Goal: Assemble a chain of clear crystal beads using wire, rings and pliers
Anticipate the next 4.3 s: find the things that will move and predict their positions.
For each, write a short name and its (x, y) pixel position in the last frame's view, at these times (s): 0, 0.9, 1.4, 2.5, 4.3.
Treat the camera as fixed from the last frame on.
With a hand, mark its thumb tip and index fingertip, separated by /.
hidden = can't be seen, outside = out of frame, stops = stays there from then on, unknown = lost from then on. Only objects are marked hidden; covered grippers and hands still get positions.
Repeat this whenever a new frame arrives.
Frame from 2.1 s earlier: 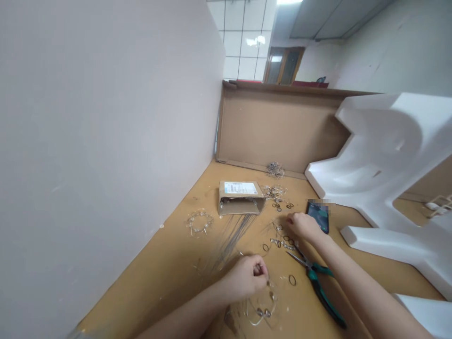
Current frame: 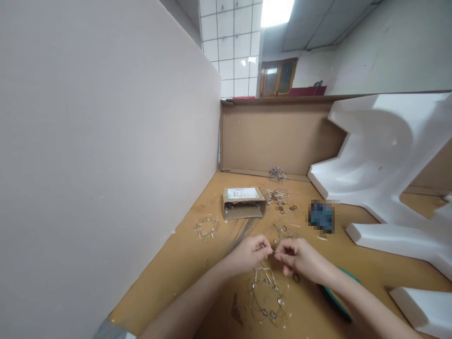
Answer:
green-handled needle-nose pliers: (332, 290) (332, 290) (332, 290) (323, 256) (307, 261)
wire chain of clear crystal beads: (268, 293) (268, 294) (268, 294) (264, 284) (265, 290)
left hand: (272, 250)/(271, 254) (272, 249)/(266, 252) (272, 252)/(268, 255) (266, 247)/(261, 250) (271, 250)/(266, 255)
right hand: (274, 254)/(280, 262) (271, 252)/(275, 260) (268, 258)/(271, 264) (331, 270)/(328, 262) (341, 272)/(322, 273)

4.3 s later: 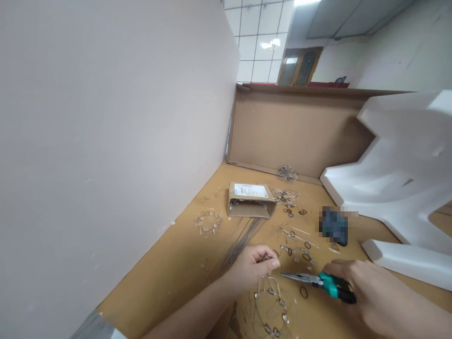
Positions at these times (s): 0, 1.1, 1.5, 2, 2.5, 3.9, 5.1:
green-handled needle-nose pliers: (325, 282) (315, 279) (310, 278) (308, 278) (308, 294) (354, 293) (354, 293)
wire chain of clear crystal beads: (271, 307) (272, 310) (271, 309) (271, 310) (272, 312) (274, 312) (289, 293)
left hand: (281, 262)/(274, 265) (274, 257)/(265, 262) (274, 259)/(264, 263) (275, 260)/(264, 263) (274, 265)/(271, 273) (282, 279)/(277, 282) (278, 290)/(284, 282)

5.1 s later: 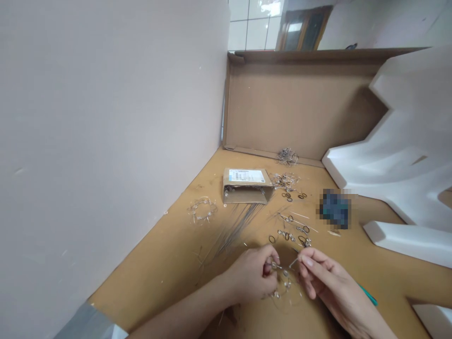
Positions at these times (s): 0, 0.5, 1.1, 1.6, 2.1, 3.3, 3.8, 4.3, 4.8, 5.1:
wire chain of clear crystal beads: (284, 281) (285, 279) (275, 277) (268, 276) (266, 276) (271, 277) (269, 276) (276, 284) (276, 305) (278, 303)
left hand: (273, 277)/(279, 269) (275, 274)/(280, 269) (269, 264)/(271, 261) (265, 256)/(266, 256) (264, 255)/(264, 257) (278, 248)/(270, 252) (273, 244)/(268, 248) (276, 253)/(275, 258) (273, 267)/(274, 277) (272, 271)/(270, 281)
right hand: (302, 255)/(300, 268) (304, 254)/(303, 268) (291, 265)/(288, 272) (286, 273)/(281, 273) (281, 274)/(277, 272) (290, 256)/(288, 250) (281, 261)/(281, 272) (283, 271)/(282, 274) (286, 280)/(277, 277) (288, 280)/(275, 271)

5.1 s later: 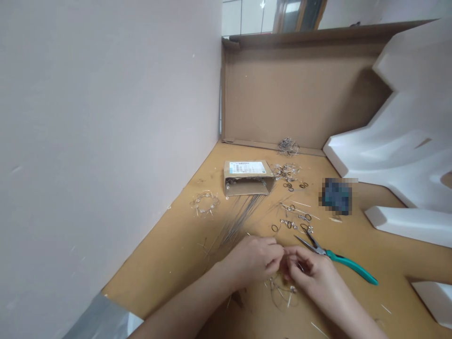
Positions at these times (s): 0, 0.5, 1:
wire chain of clear crystal beads: (282, 286) (279, 280) (278, 273)
left hand: (275, 257)/(274, 267) (283, 253)/(281, 260) (280, 237)/(279, 251)
right hand: (291, 265)/(278, 257) (288, 259)/(285, 271) (302, 261)/(296, 253)

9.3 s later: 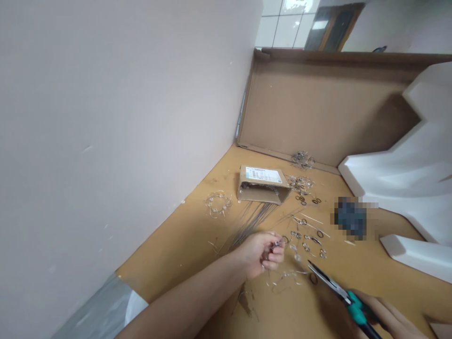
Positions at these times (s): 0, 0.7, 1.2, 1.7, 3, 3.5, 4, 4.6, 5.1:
green-handled needle-nose pliers: hidden hidden (326, 282) (356, 287) stops
wire chain of clear crystal beads: (284, 268) (288, 268) (288, 270) (286, 274) (303, 279) (294, 274) (289, 263) (287, 261) (285, 259)
left hand: (280, 241)/(278, 244) (281, 242)/(278, 244) (285, 246)/(284, 246) (287, 246)/(286, 250) (298, 258)/(297, 261) (288, 246)/(288, 249) (291, 244)/(280, 244) (283, 241)/(282, 234) (278, 238)/(281, 231)

